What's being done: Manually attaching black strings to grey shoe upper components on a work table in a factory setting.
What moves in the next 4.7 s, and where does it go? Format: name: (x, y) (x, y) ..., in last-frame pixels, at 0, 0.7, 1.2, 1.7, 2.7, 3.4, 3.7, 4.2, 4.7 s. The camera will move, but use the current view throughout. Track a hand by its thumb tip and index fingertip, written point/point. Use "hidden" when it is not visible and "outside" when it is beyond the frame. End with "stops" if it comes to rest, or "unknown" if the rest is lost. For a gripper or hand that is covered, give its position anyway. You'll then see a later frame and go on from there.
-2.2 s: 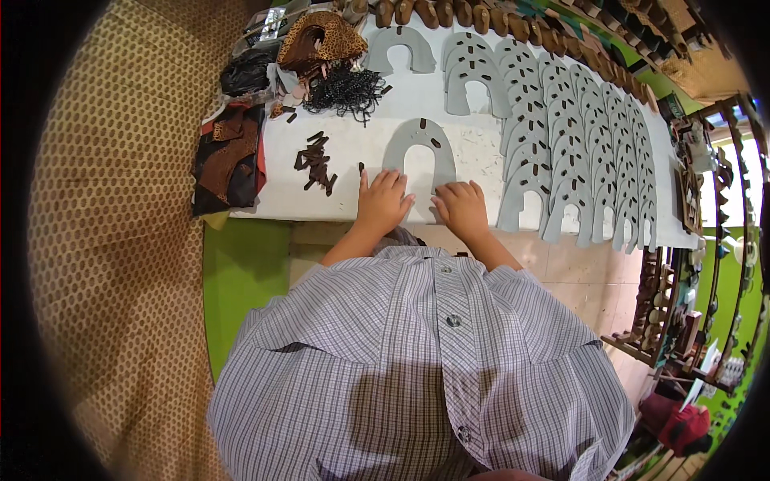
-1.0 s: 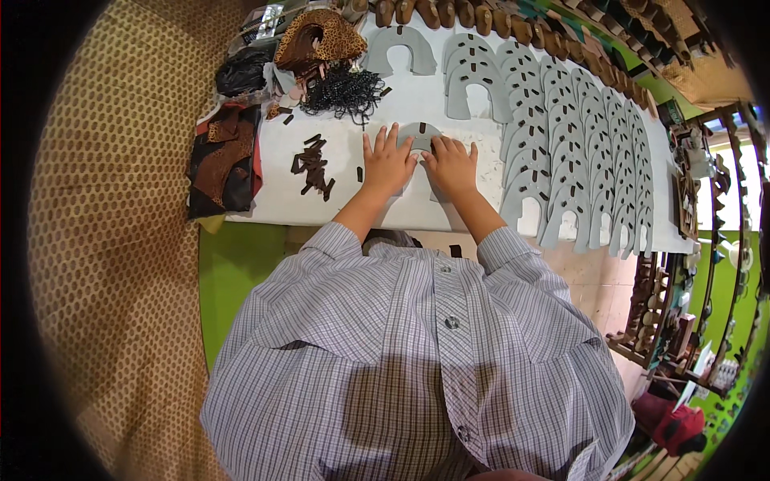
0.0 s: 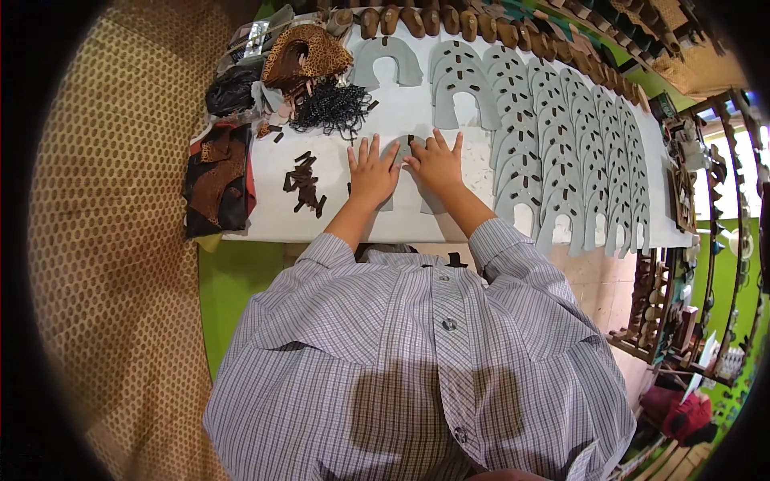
small dark strip: (349, 188) (349, 188) (349, 188) (349, 188) (349, 188) (349, 188) (352, 186) (367, 182) (384, 164)
left hand: (396, 165)/(397, 142) (399, 165)/(398, 141) (399, 165)/(398, 142) (399, 165)/(399, 142) (401, 185)/(391, 156) (355, 199)/(345, 195) (351, 193)/(344, 193) (361, 188)/(358, 185) (383, 165)/(385, 161)
right hand: (407, 159)/(415, 141) (410, 148)/(416, 134) (411, 137)/(418, 132) (410, 137)/(418, 131) (419, 201)/(423, 175) unknown

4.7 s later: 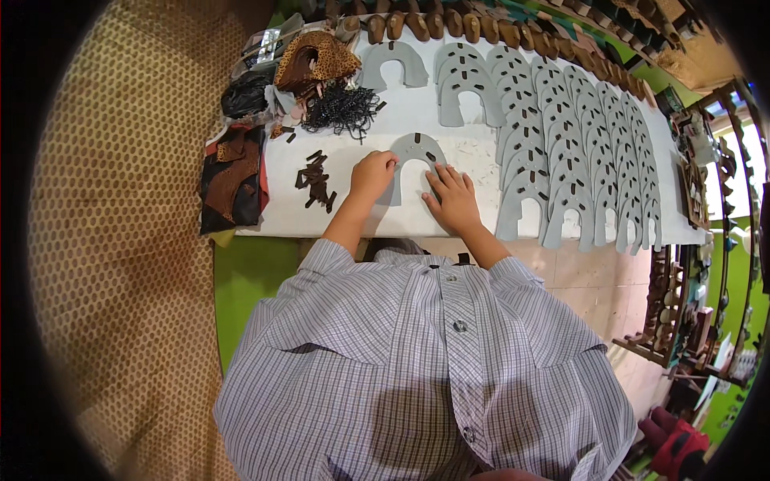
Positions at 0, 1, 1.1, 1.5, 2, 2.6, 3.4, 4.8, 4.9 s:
right hand: (427, 196)/(431, 174) (426, 191)/(430, 171) (426, 179)/(431, 161) (425, 149)/(433, 136) (411, 160)/(419, 151) (406, 155)/(421, 157) (412, 155)/(411, 155) (411, 148)/(414, 145) (411, 147)/(413, 144)

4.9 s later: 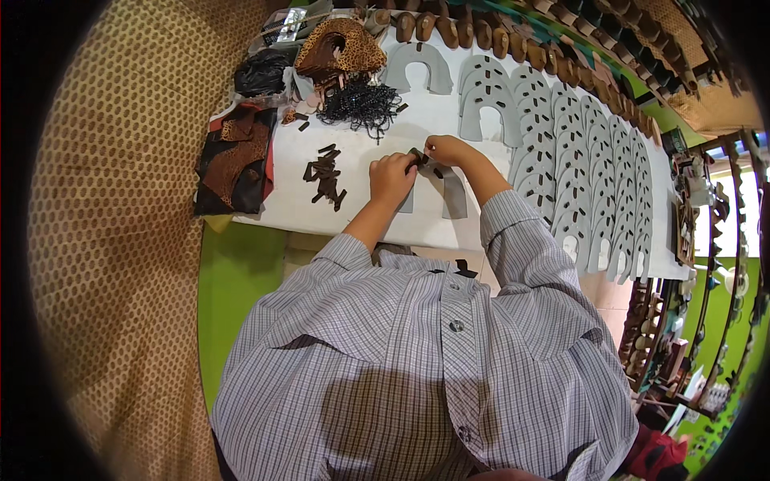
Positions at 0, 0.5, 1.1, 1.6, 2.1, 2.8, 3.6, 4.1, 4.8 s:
grey U-shaped shoe upper: (422, 159) (432, 154) (432, 154) (434, 154) (434, 154) (434, 154) (434, 154) (434, 154) (468, 158)
small dark strip: (413, 162) (420, 160) (423, 160) (420, 159) (420, 159) (421, 158) (421, 161) (421, 161) (450, 139)
left hand: (414, 167)/(413, 159) (415, 170)/(417, 163) (415, 170)/(420, 163) (409, 175)/(415, 159) (409, 174)/(417, 158) (413, 160)/(409, 160) (403, 170)/(400, 163) (394, 213)/(395, 200) (433, 143)/(434, 138)
right hand: (425, 153)/(427, 150) (431, 132)/(437, 145) (441, 151)/(449, 148) (449, 181)/(453, 167) (448, 182)/(450, 170) (448, 181)/(451, 170) (451, 181)/(453, 169) (451, 220)/(457, 199) (508, 161)/(504, 149)

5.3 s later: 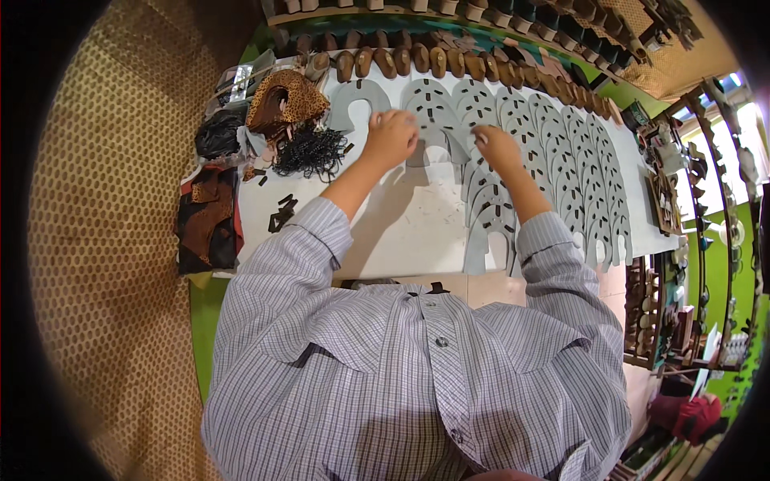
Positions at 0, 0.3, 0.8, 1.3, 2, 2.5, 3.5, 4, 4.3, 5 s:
left hand: (412, 139)/(411, 136) (414, 180)/(414, 179) (420, 178)/(418, 172) (419, 201)/(421, 180) (381, 217)/(378, 193) (381, 217)/(379, 195) (382, 224)/(381, 195) (378, 227)/(377, 198) (378, 226)/(377, 198) (357, 175)/(359, 166)
right hand: (479, 139)/(472, 133) (479, 170)/(474, 165) (469, 185)/(466, 181) (455, 186)/(455, 176) (400, 218)/(397, 199) (401, 218)/(400, 199) (399, 210)/(396, 199) (400, 212)/(397, 200) (400, 210)/(397, 199) (395, 166)/(395, 157)

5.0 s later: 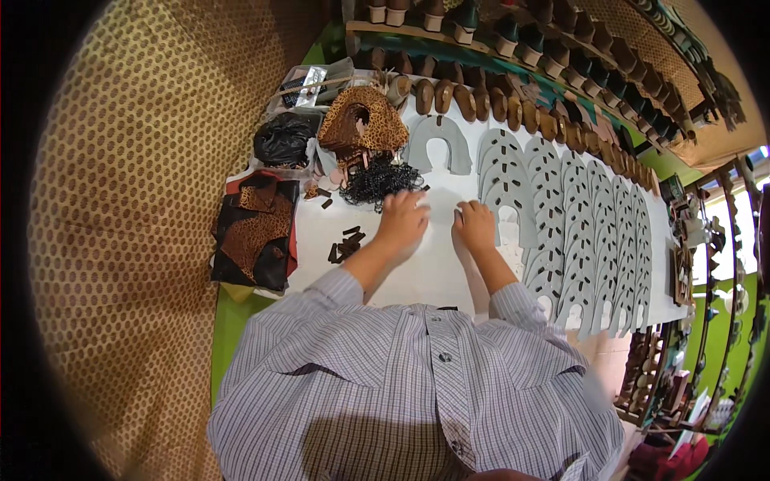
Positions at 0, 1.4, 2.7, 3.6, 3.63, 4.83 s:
grey U-shaped shoe upper: (438, 127) (443, 215) stops
left hand: (425, 220)/(428, 211) (411, 277)/(410, 262) (426, 277)/(423, 245) (411, 297)/(406, 285) (413, 294)/(408, 282) (427, 275)/(434, 249)
right hand: (459, 215)/(460, 206) (465, 281)/(466, 271) (439, 252)/(448, 231) (350, 251)/(348, 247) (351, 251)/(348, 248) (347, 240)/(350, 234)

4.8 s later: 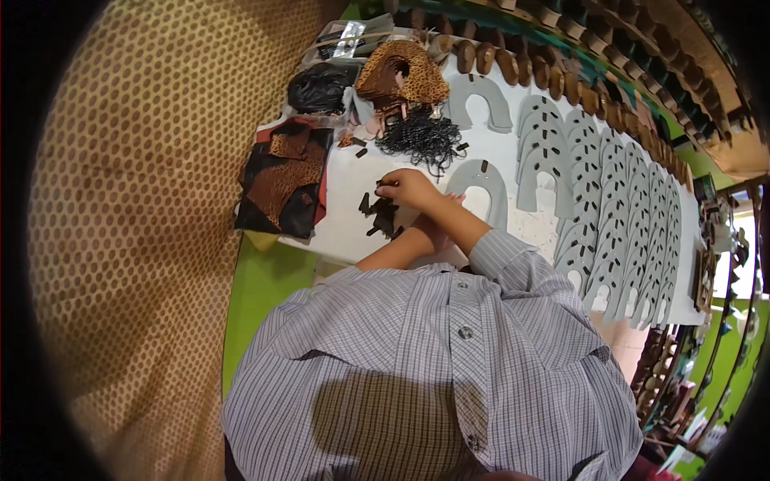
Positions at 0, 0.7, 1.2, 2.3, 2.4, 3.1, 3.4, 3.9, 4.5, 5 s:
small dark strip: (381, 183) (496, 190) (490, 188) stops
left hand: (458, 235)/(468, 208) (462, 201)/(462, 176) (479, 184)/(477, 159) (478, 186)/(470, 171) stops
right hand: (380, 191)/(383, 185) (497, 194)/(498, 193) (492, 189)/(494, 190) (489, 195)/(489, 190) stops

